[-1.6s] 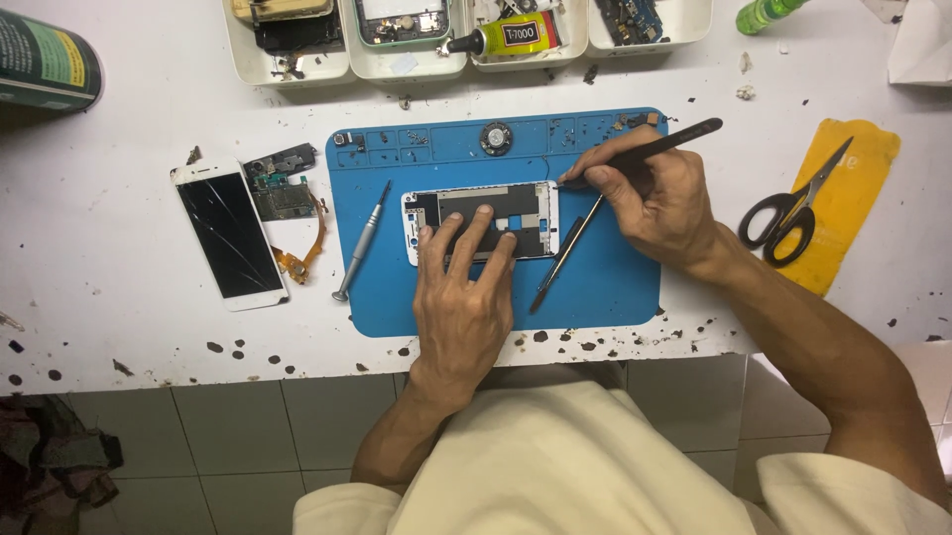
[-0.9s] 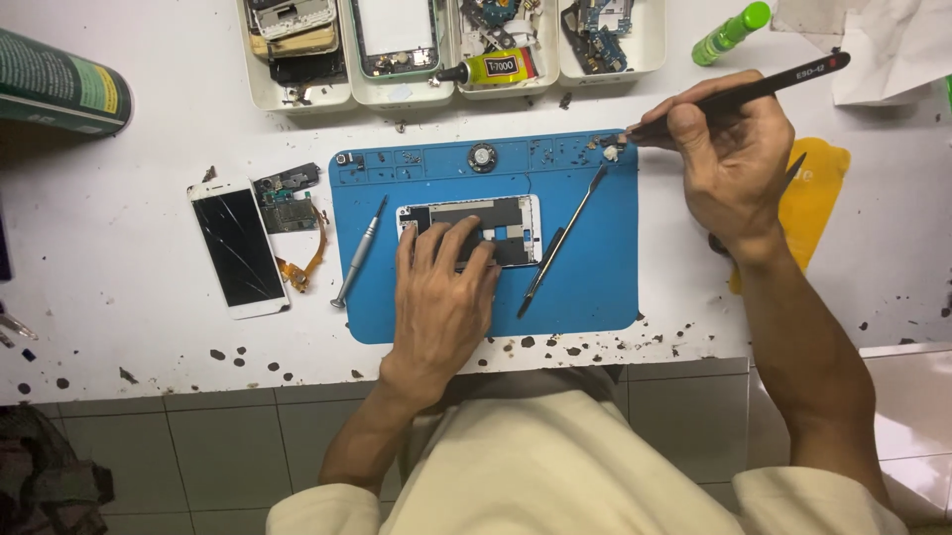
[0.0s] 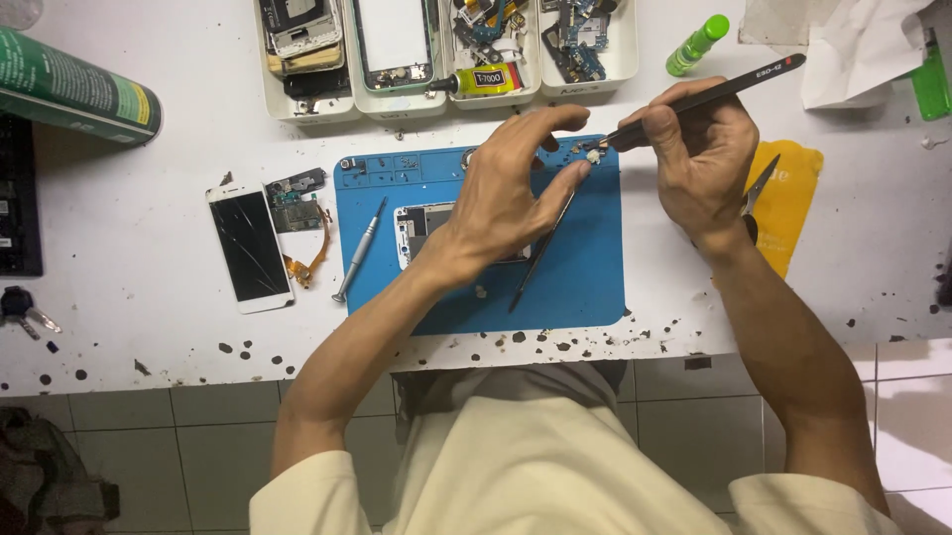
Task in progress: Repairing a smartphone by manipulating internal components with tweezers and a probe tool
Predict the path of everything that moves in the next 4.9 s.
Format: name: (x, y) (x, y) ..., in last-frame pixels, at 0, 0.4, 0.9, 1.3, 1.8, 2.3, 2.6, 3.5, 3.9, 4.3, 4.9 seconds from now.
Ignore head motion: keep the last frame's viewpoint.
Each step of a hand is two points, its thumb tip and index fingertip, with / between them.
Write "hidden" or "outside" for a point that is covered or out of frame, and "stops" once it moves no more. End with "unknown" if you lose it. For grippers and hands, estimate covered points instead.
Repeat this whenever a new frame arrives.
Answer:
black tweezers: (702, 98) (702, 98) (669, 112) (590, 178) (590, 197) (602, 252) (598, 258) (600, 239) stops
left hand: (587, 166)/(583, 114) (522, 151)/(519, 118) (425, 140)/(435, 112) (422, 139)/(427, 123) (481, 271)/(482, 220) (479, 256)/(475, 215) stops
right hand: (649, 108)/(651, 103) (658, 106)/(657, 102) (621, 128)/(620, 120) (549, 209)/(542, 198) (553, 232)/(546, 214) (563, 264)/(561, 244) (561, 265)/(558, 248) (564, 253)/(558, 243) (561, 257)/(557, 242) (560, 251)/(554, 240) (560, 250)/(556, 238)

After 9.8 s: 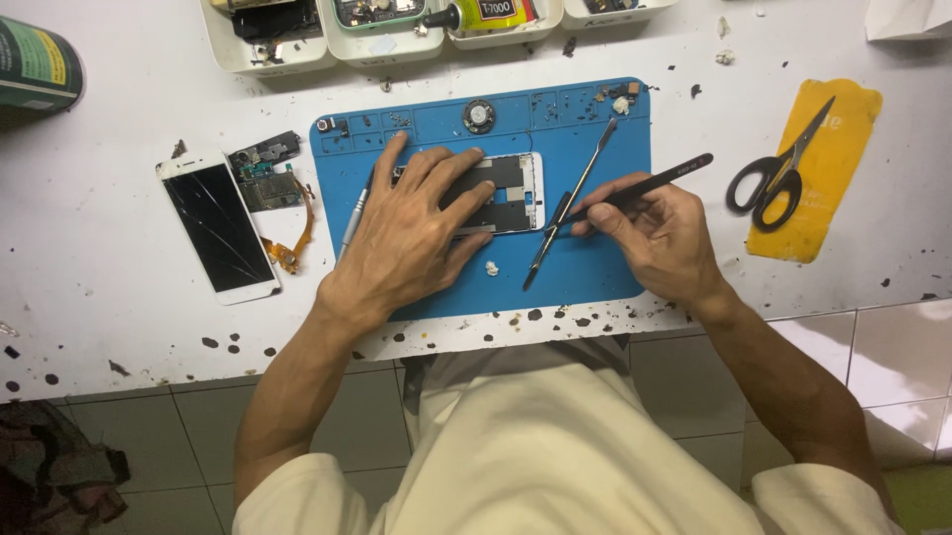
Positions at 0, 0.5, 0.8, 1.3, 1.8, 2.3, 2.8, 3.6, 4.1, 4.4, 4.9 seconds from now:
black tweezers: (631, 193) (626, 190) (611, 196) (591, 194) (595, 193) (642, 222) (624, 227) (612, 170) (610, 136) (605, 147) (578, 180)
white phone frame with dark backing: (473, 195) (473, 195) (473, 195) (473, 195) (468, 199) (459, 192) (461, 216) stops
small dark-handled screwdriver: (556, 215) (556, 215) (556, 215) (556, 215) (556, 215) (556, 215) (556, 215) (556, 215) (556, 215) (556, 215) (528, 238)
thin dark strand: hidden hidden (529, 241) (512, 240) (508, 236) (527, 231) (515, 239) (508, 197) (508, 175) hidden hidden
left hand: (489, 238)/(489, 185) (490, 237)/(488, 185) (489, 237)/(489, 185) (489, 236)/(489, 184) (447, 250)/(489, 188) (461, 252)/(449, 181) (494, 249)/(452, 202) (411, 242)/(425, 218) (476, 177)/(483, 177) (478, 173)/(474, 174) (467, 198)/(466, 202)
right hand: (592, 211)/(586, 201) (586, 215)/(580, 207) (572, 218)/(565, 211) (554, 216)/(547, 208) (562, 210)/(552, 205) (605, 231)/(599, 218) (578, 240)/(574, 230) (559, 186)/(552, 176) (555, 153)/(552, 144) (554, 164)/(548, 152) (538, 194)/(528, 181)

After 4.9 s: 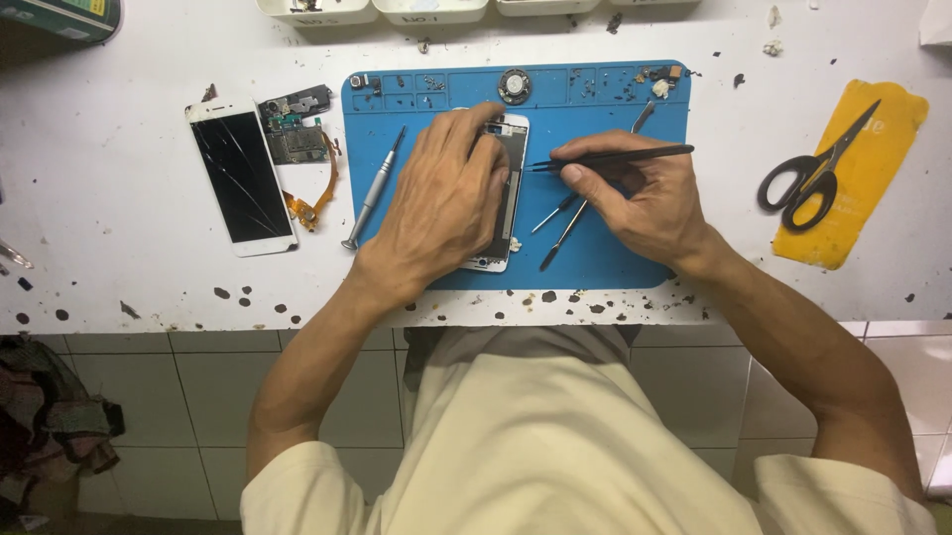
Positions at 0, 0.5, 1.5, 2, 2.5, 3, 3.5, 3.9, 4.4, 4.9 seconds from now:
black tweezers: (613, 158) (606, 166) (608, 162) (608, 171) (610, 167) (603, 182) (604, 201) (606, 206) (602, 234) (591, 266)
thin dark strand: hidden hidden (523, 182) (524, 191) hidden hidden hidden hidden (515, 252) (503, 282)
left hand: (496, 167)/(495, 173) (495, 168)/(496, 172) (496, 223)/(512, 132) (499, 221)/(509, 139) (492, 272)/(489, 233) (493, 270)/(487, 233) (493, 269)/(487, 233) (498, 269)/(485, 224) (500, 261)/(509, 219) (502, 260)/(513, 230)
right hand: (570, 168)/(561, 154) (566, 165)/(555, 157) (567, 170)/(557, 165) (564, 182)/(555, 174) (559, 180)/(550, 174) (559, 195)/(550, 187) (558, 213)/(549, 207) (555, 222)/(545, 215) (546, 247)/(539, 239) (539, 275)/(535, 266)

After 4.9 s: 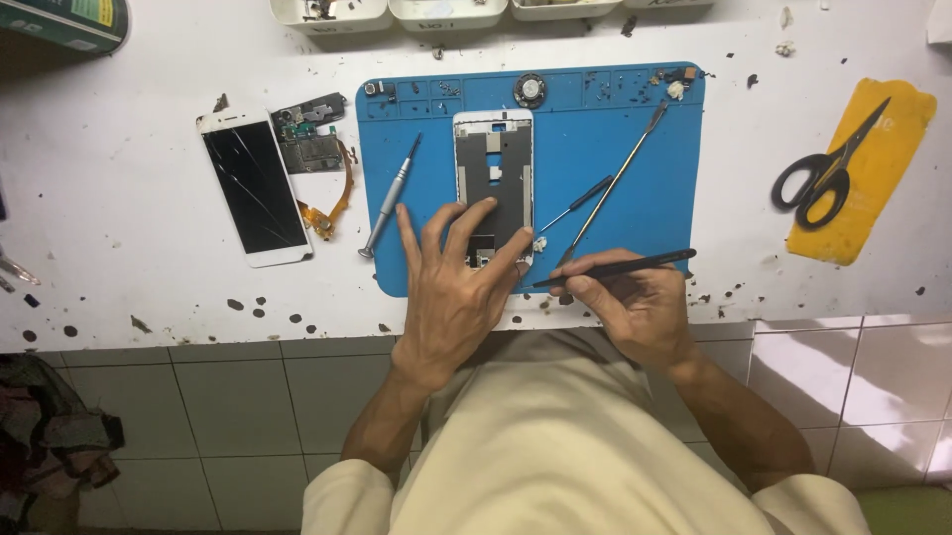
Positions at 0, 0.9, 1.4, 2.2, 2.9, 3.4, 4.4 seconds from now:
black tweezers: (614, 267) (616, 305) (676, 249) (618, 265) (616, 263) (618, 264) (608, 262)
thin dark strand: (525, 285) (527, 306) (565, 232) (545, 261) (545, 263) (546, 262) (535, 258)
left hand: (521, 263)/(533, 233) (525, 261)/(536, 250) (524, 261)/(532, 255) (520, 268)/(530, 262) (523, 268)/(530, 263) (524, 268)/(531, 263) (520, 269)/(531, 242)
right hand: (562, 278)/(557, 269) (573, 315)/(568, 310) (626, 249)/(618, 239) (570, 255)/(561, 244) (567, 249)/(557, 245) (573, 251)/(563, 242) (564, 258)/(556, 255)

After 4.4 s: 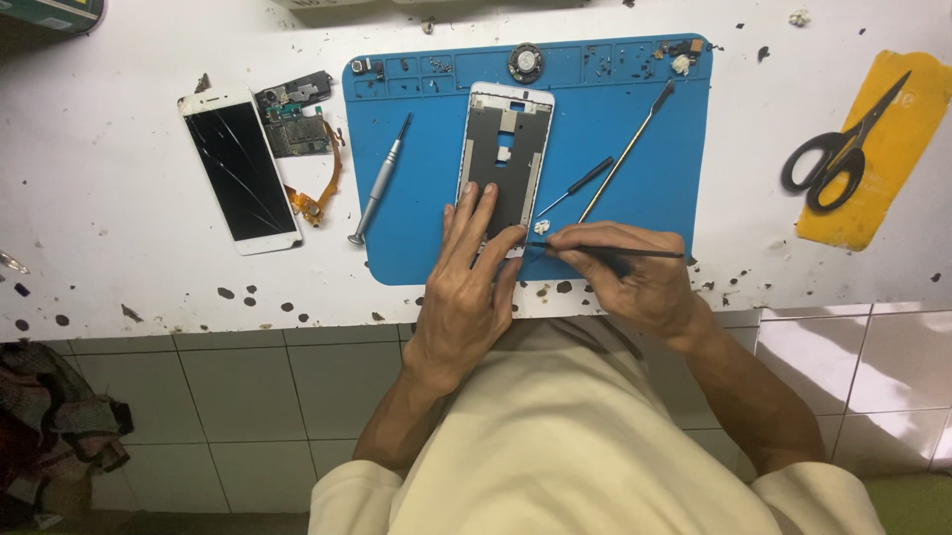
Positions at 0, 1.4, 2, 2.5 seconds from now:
black tweezers: (607, 250) outside outside outside
white phone frame with dark backing: (503, 169) (495, 183) (506, 200) (494, 186)
thin dark strand: (531, 245) (768, 204) (797, 177) (782, 166)
left hand: (516, 257)/(527, 229) (458, 245)/(440, 140) (452, 202)/(534, 176) (768, 198)/(795, 103)
right hand: (561, 245)/(553, 243) (939, 223)/(938, 207) outside (928, 172)/(939, 159)

